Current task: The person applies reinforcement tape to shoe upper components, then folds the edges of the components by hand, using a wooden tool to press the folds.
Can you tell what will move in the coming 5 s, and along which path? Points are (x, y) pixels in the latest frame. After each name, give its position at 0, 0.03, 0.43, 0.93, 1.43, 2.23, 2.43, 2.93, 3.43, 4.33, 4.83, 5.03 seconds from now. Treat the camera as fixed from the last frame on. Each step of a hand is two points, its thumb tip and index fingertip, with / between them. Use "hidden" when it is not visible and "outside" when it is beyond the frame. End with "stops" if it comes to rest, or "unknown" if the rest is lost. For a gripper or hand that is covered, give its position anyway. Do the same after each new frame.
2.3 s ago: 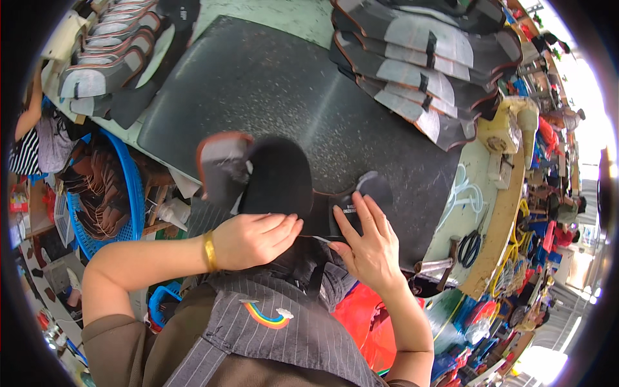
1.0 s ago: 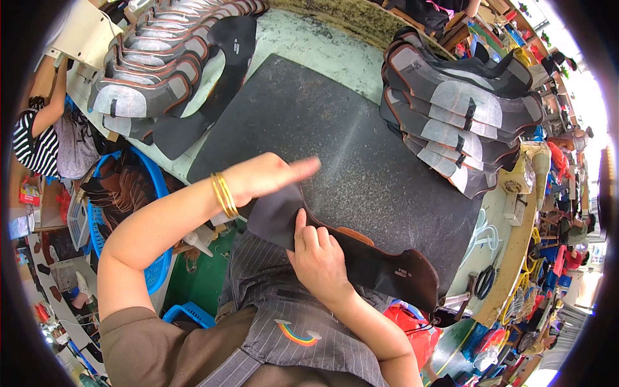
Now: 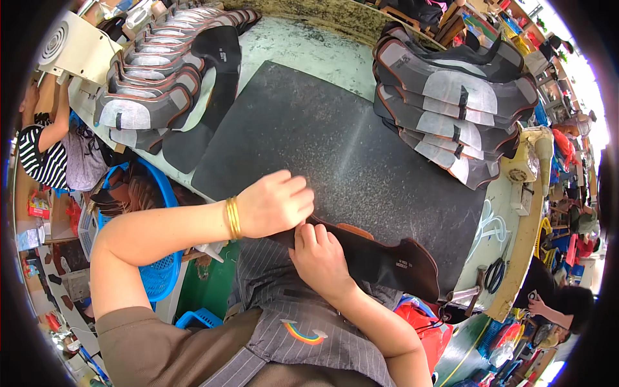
black and grey shoe upper with brown trim: (350, 253) (349, 254) (346, 254) (342, 241) (249, 134) (203, 93) stops
black and grey shoe upper with brown trim: (459, 91) (459, 91) (459, 91) (459, 91) (459, 91) (466, 102) (460, 98) (370, 248) (361, 254) (345, 252) (349, 255) (351, 257)
pale blue tape strip: hidden hidden hidden hidden hidden (504, 250) (488, 242) (488, 310) (343, 257) (365, 253) (369, 243) (362, 245)
left hand: (294, 213)/(292, 206) (293, 216)/(293, 210) (295, 194)/(290, 167) (290, 271)/(311, 241) (247, 148)/(259, 139) (446, 119)/(458, 88) (438, 114)/(448, 78) (351, 270)/(378, 228) (309, 253)/(313, 239) (317, 270)/(323, 229) (342, 295)/(345, 249) (352, 299)/(361, 250)
right hand: (292, 250)/(299, 212) (292, 251)/(299, 213) (290, 253)/(303, 203) (343, 273)/(337, 252) (391, 224)/(405, 218) (502, 246)/(495, 242) (498, 241)/(496, 228) (493, 308)/(498, 298) (319, 230)/(324, 228) (353, 248)/(360, 243) (372, 247)/(380, 243) (395, 257)/(398, 252)

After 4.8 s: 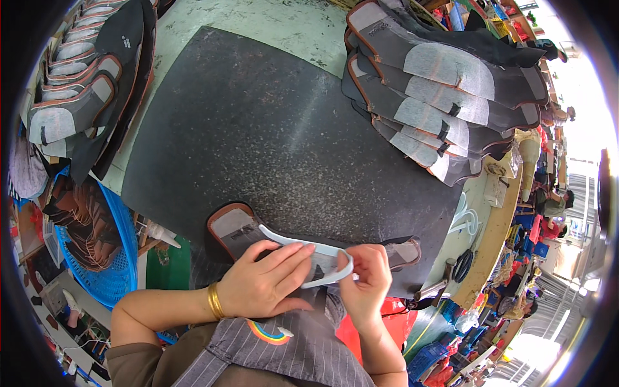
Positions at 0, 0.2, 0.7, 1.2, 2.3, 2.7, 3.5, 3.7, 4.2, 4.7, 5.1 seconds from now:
black and grey shoe upper with brown trim: (311, 263) (314, 265) (309, 262) (307, 261) (325, 260) (311, 255) (319, 250) (316, 254) (313, 264) (313, 259) (317, 255)
pale blue tape strip: (334, 252) (325, 250) (321, 248) (322, 245) (327, 241) (337, 244) hidden hidden hidden hidden hidden
left hand: (306, 310)/(307, 261) (317, 314)/(325, 261) (349, 310)/(353, 261) (352, 302)/(356, 249) (320, 281)/(344, 262) (302, 283)/(324, 285) (295, 246)/(300, 232) (286, 248)/(294, 234) (287, 263)/(299, 245) (297, 275)/(302, 265) (320, 289)/(318, 272)
right hand: (337, 255)/(346, 251) (363, 261)/(367, 256) (367, 257)/(375, 251) (386, 245)/(391, 239) (350, 311)/(351, 309) (396, 202)/(338, 216) (336, 260)/(342, 237) (337, 267)/(342, 235) (329, 281)/(329, 255) (321, 283)/(317, 271) (349, 283)/(350, 263)

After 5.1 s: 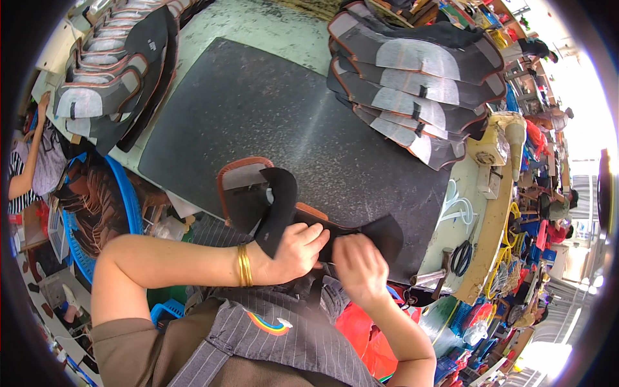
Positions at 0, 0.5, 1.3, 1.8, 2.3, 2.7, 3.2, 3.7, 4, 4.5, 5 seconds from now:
black and grey shoe upper with brown trim: (308, 232) (313, 233) (308, 236) (312, 240) (311, 240) (317, 236) (317, 236) (312, 229) (293, 226) (289, 232) (304, 235)
left hand: (311, 267)/(309, 249) (344, 227)/(340, 221) (347, 257)/(351, 244) (347, 259)/(350, 249) (347, 260)/(350, 248) (345, 263)/(364, 226) (345, 263)/(355, 243) (275, 266)/(283, 259) (254, 198)/(261, 167) (255, 169)/(256, 167) (265, 180)/(255, 177)
right hand: (340, 262)/(339, 239) (357, 240)/(370, 226) (371, 226)/(371, 223) (371, 221)/(371, 217) (369, 216)/(374, 214) (376, 216)/(385, 218) (349, 258)/(362, 229) (270, 267)/(285, 219) (264, 224)/(284, 200) (270, 231)/(270, 195) (251, 227)/(259, 184)

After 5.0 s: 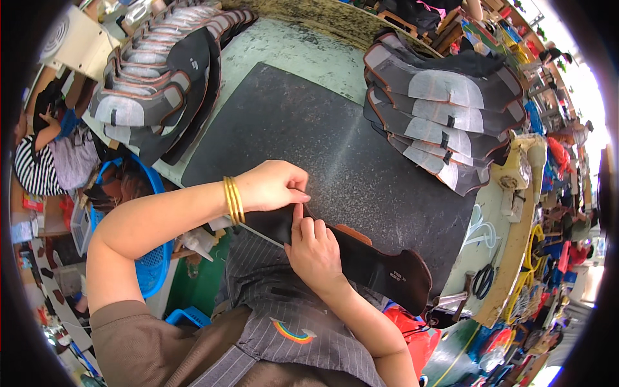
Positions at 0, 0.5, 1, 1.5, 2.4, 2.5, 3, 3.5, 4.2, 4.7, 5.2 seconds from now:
black and grey shoe upper with brown trim: (343, 253) (341, 255) (342, 257) (347, 253) (342, 251) (335, 242) (191, 93) stops
black and grey shoe upper with brown trim: (446, 89) (446, 89) (446, 89) (446, 89) (446, 89) (446, 89) (446, 89) (448, 103) (351, 253) (352, 247) (355, 255)
pale blue tape strip: hidden hidden hidden hidden hidden hidden hidden hidden (471, 241) (437, 314) (325, 271)
left hand: (306, 203)/(296, 199) (297, 201)/(291, 193) (284, 201)/(295, 193) (296, 236)/(311, 216) (311, 271)/(321, 262) (324, 262)/(336, 248) (197, 107)/(193, 92) (431, 115)/(443, 82) (329, 278)/(360, 231) (325, 262)/(347, 246) (303, 255)/(305, 241)
right hand: (288, 245)/(299, 206) (282, 244)/(296, 205) (286, 248)/(299, 207) (290, 246)/(292, 232) (341, 275)/(336, 261) (344, 268)/(340, 258) (352, 214)/(358, 204) (422, 136)/(448, 118) (466, 242)/(469, 238) (455, 303)/(455, 288) (322, 240)/(327, 236)

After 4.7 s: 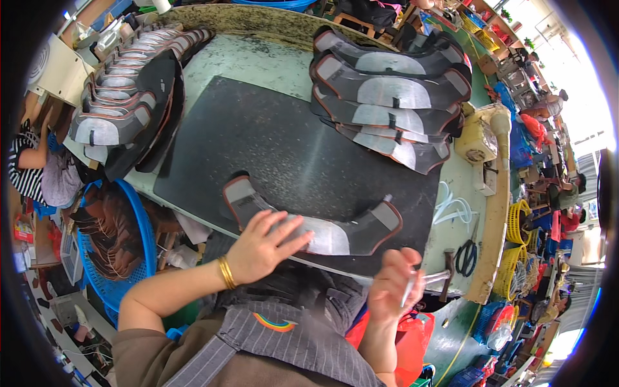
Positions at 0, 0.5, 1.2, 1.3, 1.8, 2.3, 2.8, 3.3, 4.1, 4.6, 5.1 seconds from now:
black and grey shoe upper with brown trim: (314, 235) (318, 243) (304, 244) (303, 245) (312, 247) (308, 248) (308, 251) (308, 253) (318, 232) (294, 220) (307, 228)
pale blue tape strip: (408, 288) (291, 261) (315, 250) (319, 239) (329, 239) (315, 237) (318, 236) (320, 240) (343, 221) (298, 208) hidden
left hand: (291, 253)/(309, 234) (270, 249)/(270, 234) (278, 265)/(277, 232) (284, 276)/(283, 233) (311, 290)/(311, 247) (340, 293)/(333, 245) (358, 285)/(348, 241) (355, 280)/(349, 245) (318, 241)/(332, 227) (289, 246)/(298, 239) (307, 219)/(329, 203)
right hand: (426, 275)/(423, 259) (285, 232)/(289, 227) (304, 240)/(307, 233) (313, 240)/(316, 233) (344, 246)/(348, 240) (350, 238)/(355, 233) (366, 230)/(369, 222) (369, 223)/(371, 219) (318, 308)/(324, 298) (310, 234)/(313, 213) (327, 239)/(323, 223)

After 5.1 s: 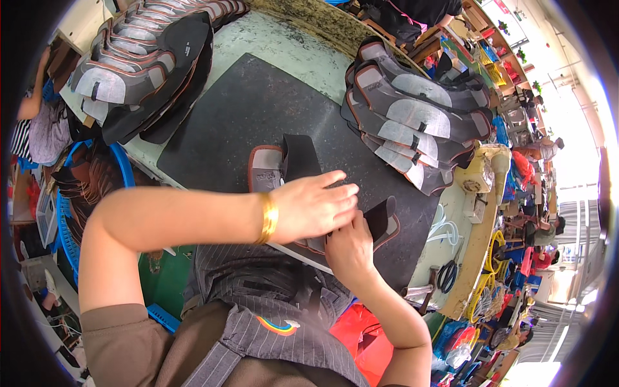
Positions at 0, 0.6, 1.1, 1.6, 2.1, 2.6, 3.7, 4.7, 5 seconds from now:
black and grey shoe upper with brown trim: (319, 227) (311, 233) (309, 230) (310, 238) (309, 229) (307, 237) (310, 242) (316, 232) (317, 232)
left hand: (327, 220)/(351, 208) (290, 227)/(297, 218) (286, 250)/(297, 239) (319, 260)/(323, 243) (352, 224)/(345, 224) (342, 257)/(353, 239) (346, 261)/(358, 236) (300, 271)/(311, 258) (238, 214)/(262, 201)
right hand: (333, 241)/(332, 224) (326, 254)/(324, 227) (319, 255)/(315, 236) (330, 267)/(331, 250) (356, 246)/(366, 231) (389, 218)/(376, 224) (370, 225)/(378, 224) (290, 269)/(299, 226) (265, 245)/(290, 207)

